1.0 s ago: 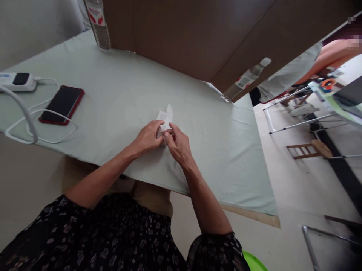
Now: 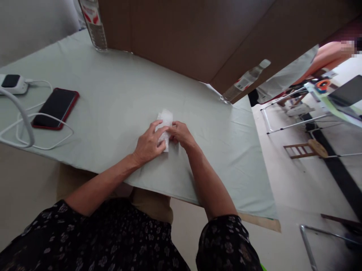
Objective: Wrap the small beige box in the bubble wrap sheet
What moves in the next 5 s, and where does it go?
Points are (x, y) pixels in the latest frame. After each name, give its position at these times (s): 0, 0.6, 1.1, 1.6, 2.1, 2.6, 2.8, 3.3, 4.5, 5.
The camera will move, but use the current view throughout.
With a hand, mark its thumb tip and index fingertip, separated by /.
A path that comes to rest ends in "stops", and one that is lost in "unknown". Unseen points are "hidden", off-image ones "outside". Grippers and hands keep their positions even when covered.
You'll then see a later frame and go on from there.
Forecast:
small beige box: (164, 142) (162, 143) (161, 144) (162, 140) (163, 140) (163, 145) (162, 147) (161, 149) (162, 149) (162, 136)
bubble wrap sheet: (165, 129) (163, 134) (162, 143) (163, 138) (164, 138) (163, 140) (163, 142) (162, 144) (160, 149) (161, 136)
left hand: (161, 141)/(168, 129) (162, 139)/(156, 121) (158, 142)/(160, 137) (162, 144)/(164, 135) (164, 145)/(165, 135) (164, 147)/(166, 138) (164, 145)/(165, 141) (162, 142)/(163, 133) (163, 138)/(163, 142) (156, 127)/(158, 124)
right hand: (163, 127)/(166, 128) (163, 134)/(161, 135) (161, 151)/(159, 137) (167, 134)/(167, 142) (167, 140)/(169, 132) (169, 142)/(171, 124) (164, 147)/(171, 124) (164, 143)/(167, 129) (174, 144)/(172, 136) (159, 144)/(163, 123)

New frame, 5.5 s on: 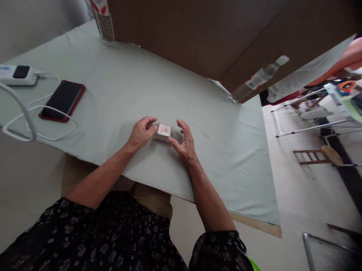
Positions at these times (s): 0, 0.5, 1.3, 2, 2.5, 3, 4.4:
small beige box: (163, 132) (164, 132) (165, 131) (165, 131) (164, 130) (165, 130) (160, 144)
left hand: (156, 126)/(157, 121) (154, 128)/(156, 118) (160, 134)/(159, 117) (152, 123)/(152, 114) (153, 124)/(154, 116) (160, 135)/(161, 115) (165, 132)/(164, 128)
right hand: (167, 139)/(174, 119) (178, 132)/(183, 117) (161, 142)/(172, 119) (162, 139)/(170, 119) (162, 139)/(169, 121) (161, 138)/(169, 120) (176, 92)/(175, 97)

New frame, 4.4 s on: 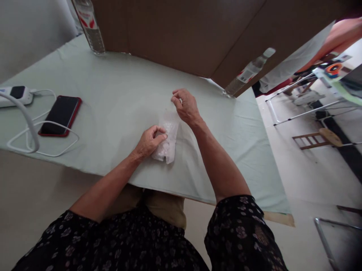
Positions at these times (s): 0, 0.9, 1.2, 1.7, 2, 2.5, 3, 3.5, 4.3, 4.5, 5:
small beige box: (162, 149) (164, 142) (168, 139) (168, 139) (168, 139) (171, 137) (200, 139) (203, 137) (203, 137) (198, 135) (165, 136)
bubble wrap sheet: (167, 139) (168, 130) (168, 130) (165, 130) (162, 134) stops
left hand: (165, 136)/(164, 133) (159, 136)/(156, 135) (143, 126)/(141, 129) (160, 132)/(156, 120) (154, 123)/(159, 130) (157, 149)/(161, 127) (155, 146)/(158, 125) (150, 147)/(156, 125) (147, 138)/(152, 122) (146, 136)/(150, 123) (147, 137)/(152, 125)
right hand: (171, 96)/(171, 101) (179, 125)/(178, 128) (187, 125)/(188, 123) (177, 136)/(178, 127) (177, 163)/(172, 161) (171, 141)/(171, 128) (188, 139)/(192, 126) (172, 158)/(176, 138) (198, 139)/(208, 129) (193, 139)/(199, 128) (163, 143)/(162, 128)

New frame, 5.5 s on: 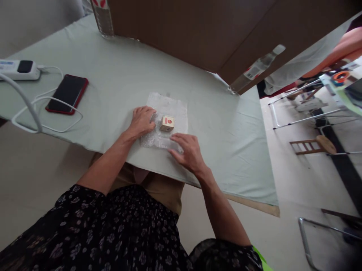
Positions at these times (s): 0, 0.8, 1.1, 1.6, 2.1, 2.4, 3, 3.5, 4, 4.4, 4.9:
bubble wrap sheet: (165, 123) (165, 121) (166, 113) (166, 112) (168, 117) (167, 119) (165, 117) (164, 116) (172, 114) (173, 116) (173, 120)
left hand: (151, 123)/(156, 114) (151, 115)/(155, 108) (165, 122)/(166, 118) (167, 119)/(161, 122) (165, 121)/(159, 123) (164, 122)/(161, 121) (148, 118)/(147, 113) (149, 122)/(142, 125) (161, 119)/(160, 120) (160, 123)/(165, 127) (166, 126)/(167, 126)
right hand: (168, 147)/(169, 137) (168, 144)/(166, 149) (174, 125)/(172, 127) (170, 121)/(171, 115) (170, 120)/(172, 124) (176, 117)/(173, 117) (158, 127)/(159, 123) (158, 126)/(160, 124) (160, 128)/(163, 111) (171, 127)/(166, 114) (184, 129)/(191, 125)

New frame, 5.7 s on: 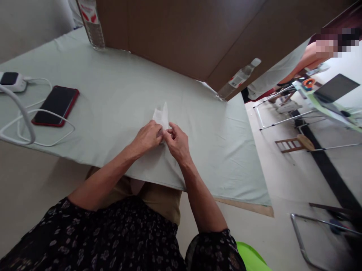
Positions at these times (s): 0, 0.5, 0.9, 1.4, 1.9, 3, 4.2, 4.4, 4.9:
small beige box: hidden hidden (161, 135) (159, 135) (157, 135) (158, 142) (156, 136) (158, 131) (158, 132)
bubble wrap sheet: (162, 120) (160, 121) (160, 124) (162, 129) (161, 134) (158, 138) (156, 136) (157, 131) (158, 132)
left hand: (160, 135)/(160, 135) (161, 135)/(161, 130) (160, 136)/(163, 129) (160, 135)/(154, 120) (158, 137)/(159, 128) (161, 138)/(161, 134) (152, 121)/(155, 128) (146, 119)/(149, 117) (152, 138)/(152, 116)
right hand: (163, 131)/(165, 122) (169, 135)/(162, 121) (159, 122)/(164, 120) (162, 125)/(162, 127) (160, 137)/(160, 131) (161, 125)/(161, 128) (154, 141)/(156, 122) (155, 137)/(160, 118) (157, 141)/(165, 120)

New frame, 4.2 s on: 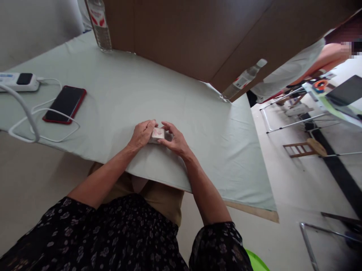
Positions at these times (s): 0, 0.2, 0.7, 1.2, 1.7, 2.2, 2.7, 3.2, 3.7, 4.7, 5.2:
small beige box: (158, 135) (161, 130) (161, 131) (161, 130) (162, 130) (160, 129) (158, 142) (157, 139) (160, 138) (162, 134) (162, 134)
bubble wrap sheet: (158, 135) (160, 130) (161, 131) (161, 130) (161, 130) (159, 129) (162, 135) (160, 132) (167, 130) (163, 128) (160, 136)
left hand: (155, 120)/(158, 127) (150, 118)/(153, 117) (155, 138)/(156, 115) (151, 131)/(148, 107) (156, 136)/(154, 114) (156, 135)/(156, 114) (159, 128)/(158, 124) (156, 126)/(158, 121) (160, 132)/(154, 127) (155, 120)/(150, 109) (151, 149)/(154, 124)
right hand: (156, 140)/(159, 121) (158, 136)/(163, 118) (160, 140)/(168, 120) (164, 139)/(171, 120) (167, 132)/(169, 124) (163, 121)/(161, 124) (173, 96)/(170, 100) (158, 127)/(163, 127) (178, 123)/(176, 127) (174, 131)/(171, 127) (167, 140)/(166, 132)

